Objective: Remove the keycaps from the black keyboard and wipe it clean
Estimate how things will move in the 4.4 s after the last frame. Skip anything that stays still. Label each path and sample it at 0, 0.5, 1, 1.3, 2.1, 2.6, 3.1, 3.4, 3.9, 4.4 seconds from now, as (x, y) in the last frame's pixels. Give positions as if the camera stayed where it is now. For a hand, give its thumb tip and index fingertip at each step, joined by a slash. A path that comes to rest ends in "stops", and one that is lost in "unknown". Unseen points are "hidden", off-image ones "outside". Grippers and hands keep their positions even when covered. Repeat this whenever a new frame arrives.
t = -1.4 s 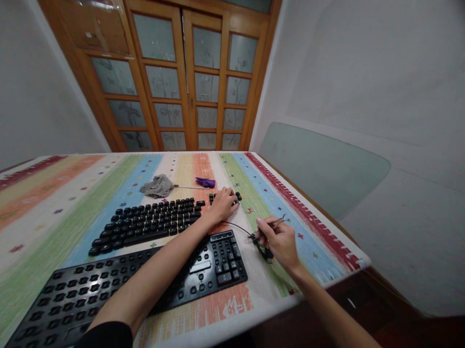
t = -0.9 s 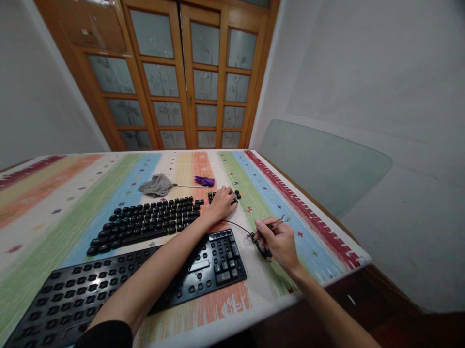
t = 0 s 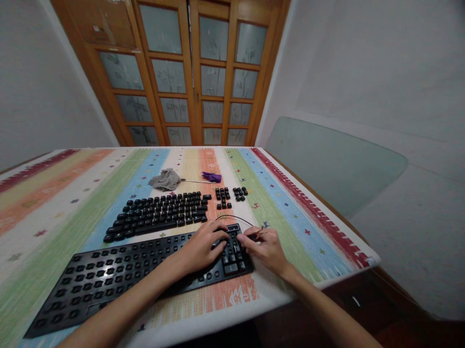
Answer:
wire keycap puller: (251, 236) (242, 229) (243, 226) (248, 233) (251, 227) (260, 224) (274, 224) (282, 226) (283, 227) (264, 242)
small black keycap: hidden hidden hidden hidden hidden (243, 237) (249, 198) stops
left hand: (225, 243)/(232, 242) (224, 244)/(230, 243) (225, 244)/(230, 243) (225, 244)/(230, 244) (225, 243)/(231, 241) (241, 241)/(242, 238) (247, 201)/(247, 200) (248, 198)/(247, 199) (248, 198)/(247, 199) (243, 203)/(240, 208)
right hand: (238, 237)/(241, 245) (232, 228)/(238, 240) (232, 225)/(237, 239) (238, 227)/(242, 241) (240, 223)/(245, 237) (250, 217)/(252, 232) (264, 214)/(264, 229) (271, 218)/(270, 233) (272, 220)/(271, 234) (251, 238)/(253, 250)

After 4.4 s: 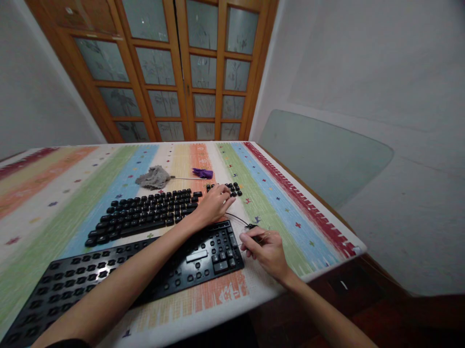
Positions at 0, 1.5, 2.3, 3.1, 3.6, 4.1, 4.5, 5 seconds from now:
wire keycap puller: (254, 239) (226, 224) (242, 230) (277, 214) (274, 222) (262, 231) (259, 235) (245, 238)
small black keycap: hidden hidden hidden (240, 202) (231, 200) stops
left hand: (234, 199)/(230, 205) (203, 267)/(211, 253) (224, 251)/(225, 247) (237, 205)/(238, 204) (231, 202)/(230, 204) (230, 201)/(229, 204) (231, 201)/(229, 205) (222, 209)/(218, 216)
right hand: (240, 235)/(243, 246) (210, 226)/(219, 241) (227, 229)/(232, 243) (268, 202)/(266, 214) (262, 215)/(261, 228) (250, 225)/(251, 239) (245, 229)/(247, 243) (230, 238)/(233, 248)

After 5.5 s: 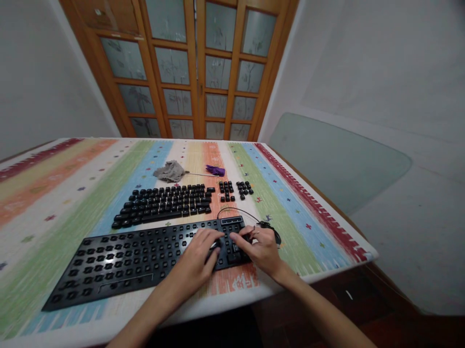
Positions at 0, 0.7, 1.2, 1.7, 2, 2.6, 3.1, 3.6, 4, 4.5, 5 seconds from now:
wire keycap puller: (246, 237) (248, 233) (243, 226) (247, 222) (258, 231) (266, 230) (275, 220) (283, 224) (286, 230) (281, 233) (267, 238)
small black keycap: hidden hidden hidden hidden hidden hidden (256, 235) (251, 198) (250, 196) stops
left hand: (219, 248)/(228, 239) (226, 262)/(232, 250) (228, 264)/(231, 249) (232, 260)/(234, 249) (242, 253)/(242, 238) (246, 245)/(249, 240) (254, 240)/(256, 239) (250, 199)/(249, 199) (249, 198)/(247, 199) (248, 197)/(246, 198) (241, 213)/(241, 214)
right hand: (233, 234)/(238, 244) (236, 230)/(240, 242) (230, 227)/(238, 239) (235, 222)/(242, 233) (244, 229)/(247, 242) (252, 226)/(254, 239) (263, 216)/(264, 231) (271, 217)/(270, 230) (275, 224)/(273, 236) (269, 228)/(269, 238) (252, 236)/(254, 244)

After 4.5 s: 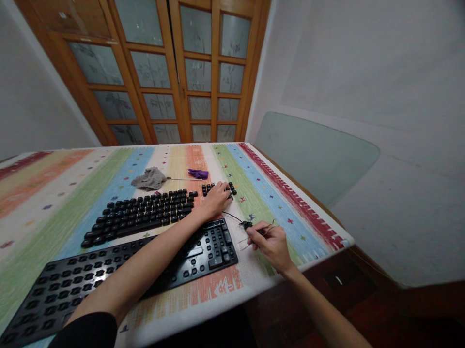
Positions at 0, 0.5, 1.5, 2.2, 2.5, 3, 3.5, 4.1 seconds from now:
wire keycap puller: (259, 232) (246, 239) (233, 219) (242, 229) (256, 223) (267, 231) (268, 231) (253, 240)
small black keycap: hidden hidden hidden hidden (233, 218) (238, 198) stops
left hand: (231, 199)/(229, 200) (222, 216)/(223, 216) (212, 260)/(219, 256) (226, 252)/(227, 251) (230, 221)/(229, 220) (236, 199)/(237, 200) (235, 198)/(234, 199) (227, 211)/(227, 210)
right hand: (246, 229)/(249, 239) (231, 239)/(234, 247) (217, 221)/(228, 235) (226, 228)/(235, 243) (242, 218)/(246, 232) (254, 226)/(258, 240) (255, 227)/(258, 241) (238, 238)/(242, 249)

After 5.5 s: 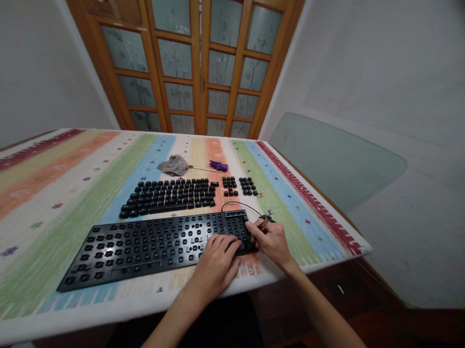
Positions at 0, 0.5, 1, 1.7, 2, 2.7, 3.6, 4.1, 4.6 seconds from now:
wire keycap puller: (258, 226) (265, 218) (271, 227) (281, 222) (287, 222) (296, 229) (291, 232) hidden hidden
wide black keycap: hidden hidden hidden (252, 232) (249, 205) (245, 197) stops
left hand: (237, 259)/(243, 245) (240, 258)/(245, 245) (252, 245)/(250, 240) (254, 235)/(254, 234) (250, 207)/(249, 206) (244, 197)/(242, 200) (239, 235)/(236, 235) (234, 253)/(237, 248) (234, 252)/(235, 251)
right hand: (247, 223)/(252, 239) (256, 212)/(259, 228) (259, 223)/(259, 237) (271, 215)/(269, 230) (279, 214)/(275, 228) (284, 220)/(282, 232) (281, 226)/(278, 239) (244, 254)/(242, 249) (245, 251)/(239, 245)

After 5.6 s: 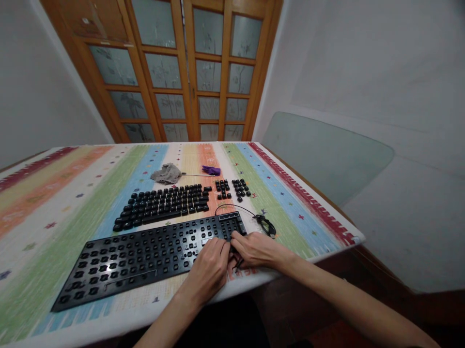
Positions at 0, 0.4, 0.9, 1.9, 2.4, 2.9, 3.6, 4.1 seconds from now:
wire keycap puller: (239, 261) (249, 241) (253, 224) (260, 193) (260, 199) (258, 202) (241, 207) (251, 199)
long black keycap: (232, 247) (242, 230) (249, 199) (245, 198) (245, 198) (245, 198) (245, 198) hidden
left hand: (229, 255)/(230, 258) (231, 251)/(231, 234) (228, 254)/(232, 242) (228, 254)/(233, 243) (233, 237)/(235, 232) (236, 228)/(236, 218) stops
right hand: (232, 260)/(236, 249) (244, 234)/(242, 229) (253, 203)/(250, 201) (253, 193)/(247, 199) (248, 197)/(249, 210) (247, 201)/(246, 212) (233, 209)/(236, 215) (240, 201)/(242, 209)

